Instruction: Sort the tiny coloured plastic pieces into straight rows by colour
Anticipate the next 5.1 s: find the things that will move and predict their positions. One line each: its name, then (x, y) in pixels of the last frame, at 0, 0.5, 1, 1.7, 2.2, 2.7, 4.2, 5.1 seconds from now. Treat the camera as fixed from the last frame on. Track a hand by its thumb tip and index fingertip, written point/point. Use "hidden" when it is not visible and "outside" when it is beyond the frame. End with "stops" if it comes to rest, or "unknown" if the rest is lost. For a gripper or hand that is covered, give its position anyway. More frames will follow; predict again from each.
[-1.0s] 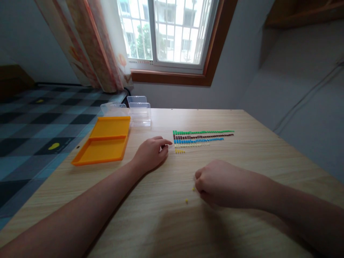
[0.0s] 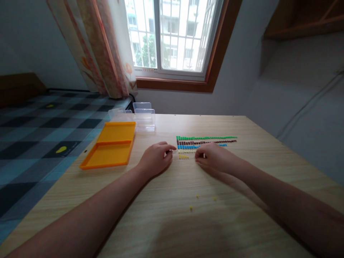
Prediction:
tiny yellow plastic piece: (197, 197) (197, 197) (197, 197) (197, 197) (197, 191) (193, 157) stops
tiny yellow plastic piece: (191, 209) (191, 209) (191, 209) (191, 209) (191, 209) (191, 209) hidden (201, 166)
right hand: (199, 160)/(198, 163) (196, 158)/(194, 160) (192, 157)/(190, 160) (201, 175)/(197, 180) (202, 185)/(199, 192) (196, 157)/(193, 160) (205, 188)/(205, 194) (205, 166)/(203, 169)

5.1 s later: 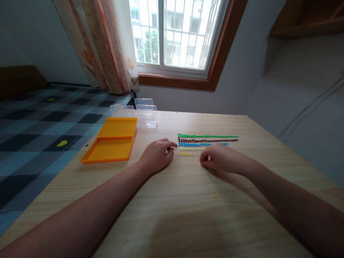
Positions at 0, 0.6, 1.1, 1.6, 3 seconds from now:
tiny yellow plastic piece: (202, 163) (195, 154) stops
tiny yellow plastic piece: (215, 196) (215, 196) (215, 196) hidden (197, 154)
right hand: (205, 164)/(204, 167) (198, 154)/(195, 157) (198, 154)/(195, 156) (223, 191)/(220, 196) (200, 153)/(199, 158)

